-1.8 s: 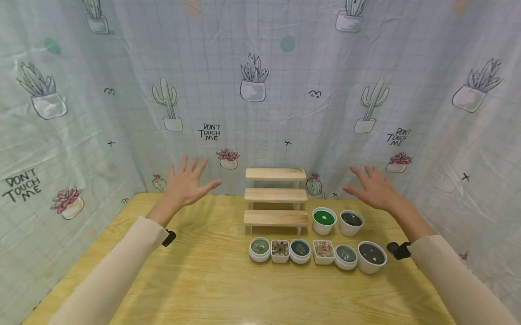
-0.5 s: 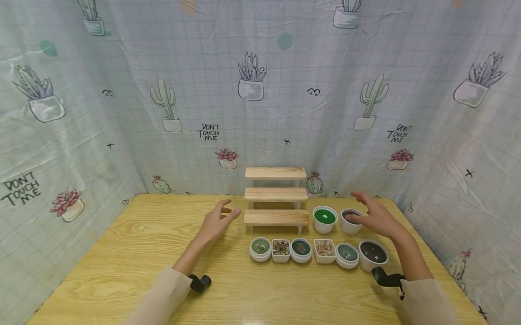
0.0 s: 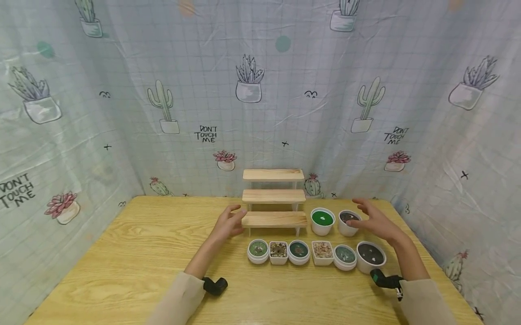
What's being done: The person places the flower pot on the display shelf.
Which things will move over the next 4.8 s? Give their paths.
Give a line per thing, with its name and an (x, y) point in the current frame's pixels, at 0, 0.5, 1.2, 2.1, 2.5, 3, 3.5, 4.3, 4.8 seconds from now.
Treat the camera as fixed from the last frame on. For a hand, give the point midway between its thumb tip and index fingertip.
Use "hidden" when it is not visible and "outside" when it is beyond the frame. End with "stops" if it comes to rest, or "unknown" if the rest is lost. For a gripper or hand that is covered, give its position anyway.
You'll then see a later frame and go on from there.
white pot with dark brown soil: (348, 223) (348, 223) (349, 222) (349, 211) (348, 205) (344, 204) (335, 203) (319, 194) (305, 188)
left hand: (240, 208) (246, 214) stops
right hand: (348, 210) (346, 214) (344, 219) (344, 207) (344, 202) (340, 202) (332, 200) (316, 192) (302, 186)

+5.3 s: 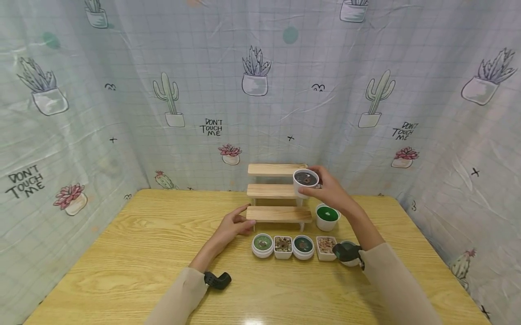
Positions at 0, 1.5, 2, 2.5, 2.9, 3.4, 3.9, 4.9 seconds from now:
white pot with dark brown soil: (306, 182) (282, 169) (276, 165) (271, 161) (267, 158) stops
right hand: (301, 179) (278, 165) (273, 160) (267, 157) (265, 155) (264, 157) (264, 161) (282, 161)

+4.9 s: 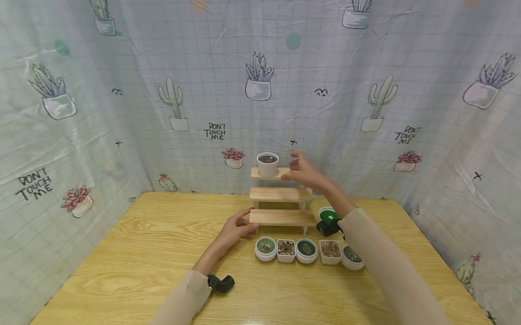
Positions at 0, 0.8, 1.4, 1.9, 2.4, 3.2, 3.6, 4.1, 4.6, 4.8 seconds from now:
right hand: (284, 164) (317, 188) (333, 200) (334, 205) (333, 210) (330, 216) (329, 217) (330, 213) (330, 208) (329, 207)

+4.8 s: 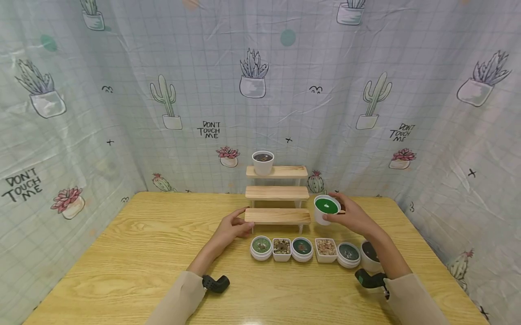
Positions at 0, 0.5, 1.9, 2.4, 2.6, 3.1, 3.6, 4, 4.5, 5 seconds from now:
white pot with bright green filling: (326, 209) (327, 206) (316, 190) (310, 188) (310, 187) (307, 185) (302, 178) (300, 174) (297, 171) (296, 165)
right hand: (325, 205) (325, 201) (314, 186) (309, 183) (307, 182) (304, 179) (300, 173) (298, 168) (295, 165) (294, 158)

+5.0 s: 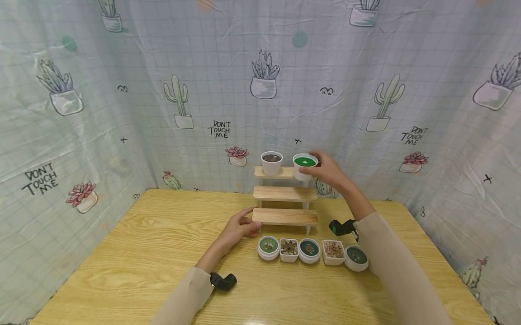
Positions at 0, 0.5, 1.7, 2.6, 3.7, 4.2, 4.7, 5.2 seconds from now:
right hand: (303, 159) (302, 158) (303, 159) (314, 173) (352, 214) (367, 229) (379, 240) (382, 247)

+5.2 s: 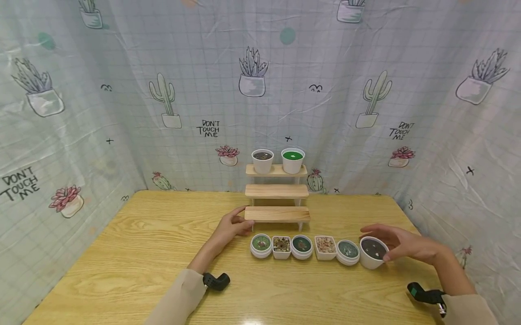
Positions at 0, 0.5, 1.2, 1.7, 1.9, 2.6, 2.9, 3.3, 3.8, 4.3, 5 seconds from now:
white pot with black speckled soil: (374, 253) (373, 252) (374, 250) (373, 245) (373, 243) (371, 238) (366, 237) (363, 234) (359, 228) (352, 224) (345, 219)
right hand: (372, 243) (371, 251) (372, 249) (370, 244) (371, 243) (368, 237) (363, 234) (361, 231) (356, 224) (349, 221) (341, 216)

